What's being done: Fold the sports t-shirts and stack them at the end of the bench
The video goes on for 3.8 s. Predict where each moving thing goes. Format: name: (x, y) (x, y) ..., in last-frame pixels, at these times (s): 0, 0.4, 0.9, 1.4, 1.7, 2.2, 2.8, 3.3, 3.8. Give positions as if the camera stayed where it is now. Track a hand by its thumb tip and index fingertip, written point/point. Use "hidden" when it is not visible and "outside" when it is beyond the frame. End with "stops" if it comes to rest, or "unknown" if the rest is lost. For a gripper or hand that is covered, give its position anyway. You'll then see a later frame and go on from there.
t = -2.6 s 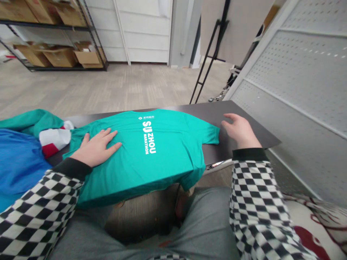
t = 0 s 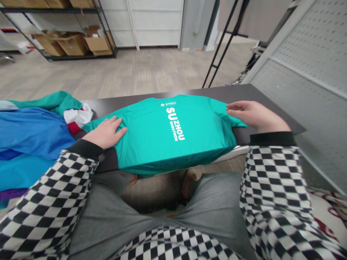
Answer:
teal Suzhou Marathon t-shirt: (171, 134) (170, 133) (182, 130) (185, 129) (183, 129) (176, 132) (172, 135) (170, 135) (185, 127)
right hand: (227, 112)/(227, 108) (208, 115)/(208, 108) (210, 110)/(213, 103) (210, 110)/(214, 103) (211, 110)/(214, 103) (203, 109)/(206, 97) (175, 129)/(180, 116) (179, 131)/(181, 120) (177, 138)/(175, 141)

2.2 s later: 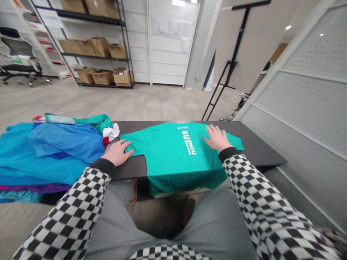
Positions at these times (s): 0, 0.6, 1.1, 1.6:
teal Suzhou Marathon t-shirt: (183, 153) (179, 155) (178, 155) (191, 149)
left hand: (132, 149)/(130, 142) (152, 146)/(149, 137) (170, 135)/(166, 127) (199, 132)/(196, 126)
right hand: (204, 137)/(206, 128) (183, 149)/(187, 140) (186, 151)/(188, 143) (186, 156)/(184, 158)

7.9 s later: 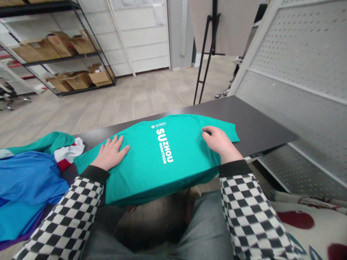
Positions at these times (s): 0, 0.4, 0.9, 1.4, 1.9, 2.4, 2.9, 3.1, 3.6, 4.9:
teal Suzhou Marathon t-shirt: (162, 155) (162, 155) (164, 155) (165, 155) (182, 153) (179, 151) (176, 151) (177, 151) (177, 153) (174, 155)
left hand: (129, 146)/(122, 136) (115, 145)/(109, 139) (85, 159)/(80, 158) (98, 144)/(94, 146) (176, 126)/(172, 126) (136, 133)/(137, 131) (138, 133)/(138, 128) (138, 132)/(138, 128) stops
right hand: (204, 133)/(201, 129) (204, 134)/(201, 131) (203, 133)/(196, 130) (154, 196)/(146, 206) (152, 217)/(149, 225) (145, 213)/(148, 211) (139, 196)/(144, 196) (148, 196)/(147, 200) (154, 199)/(154, 195) (167, 207)/(164, 205)

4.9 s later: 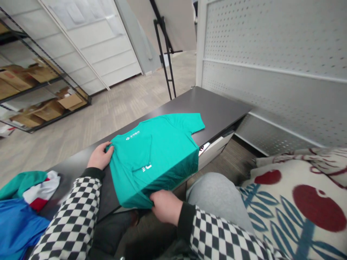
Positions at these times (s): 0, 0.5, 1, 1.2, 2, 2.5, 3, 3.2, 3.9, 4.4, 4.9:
left hand: (113, 146)/(112, 143) (113, 146)/(112, 143) (113, 147)/(112, 143) (113, 147)/(112, 143) (113, 146)/(112, 143) (113, 147)/(112, 143) (115, 145)/(113, 139) (135, 149)/(132, 140) (146, 147)/(146, 138) (157, 154)/(156, 140) (156, 153)/(155, 140)
right hand: (155, 207)/(153, 207) (152, 204)/(153, 200) (137, 210)/(141, 208) (135, 210)/(145, 211) (137, 195)/(148, 205) (141, 201)/(143, 207) (151, 204)/(156, 206) (150, 205)/(156, 205) (149, 208)/(156, 208) stops

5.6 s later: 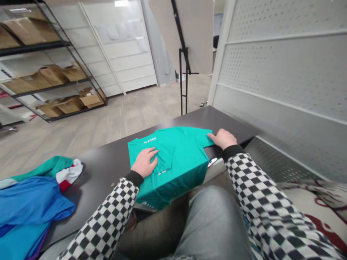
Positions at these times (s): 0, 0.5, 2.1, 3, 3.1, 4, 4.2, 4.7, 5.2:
teal Suzhou Marathon t-shirt: (169, 162) (165, 163) (165, 164) (161, 165) (159, 165) (156, 168) (157, 170) stops
left hand: (156, 156)/(158, 151) (158, 157)/(160, 150) (145, 157)/(150, 152) (163, 180)/(165, 171) (167, 179)/(167, 165) (187, 193)/(189, 192) (186, 188)/(187, 184) (184, 177)/(184, 186) (187, 186)/(183, 186)
right hand: (209, 134)/(218, 135) (179, 128)/(183, 130) (169, 129)/(166, 131) (163, 131)/(163, 131) (166, 127)/(164, 127) (189, 180)/(191, 182) (184, 188)/(185, 189) (188, 171)/(183, 170) (172, 155)/(169, 149)

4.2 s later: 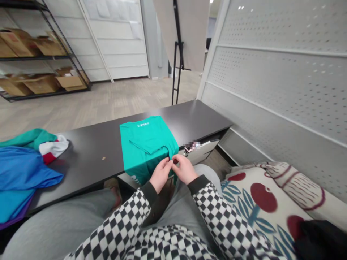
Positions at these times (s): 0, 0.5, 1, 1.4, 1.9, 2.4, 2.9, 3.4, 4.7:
left hand: (174, 160)/(174, 159) (173, 152)/(171, 161) (174, 160)/(171, 161) (171, 159)/(170, 162) unknown
right hand: (171, 162)/(172, 163) (176, 148)/(172, 147) (163, 136)/(160, 132) (161, 137)/(161, 131) (161, 137)/(161, 131) (160, 136)/(160, 131) (152, 125)/(152, 121) (149, 124)/(150, 118) (157, 163)/(158, 166)

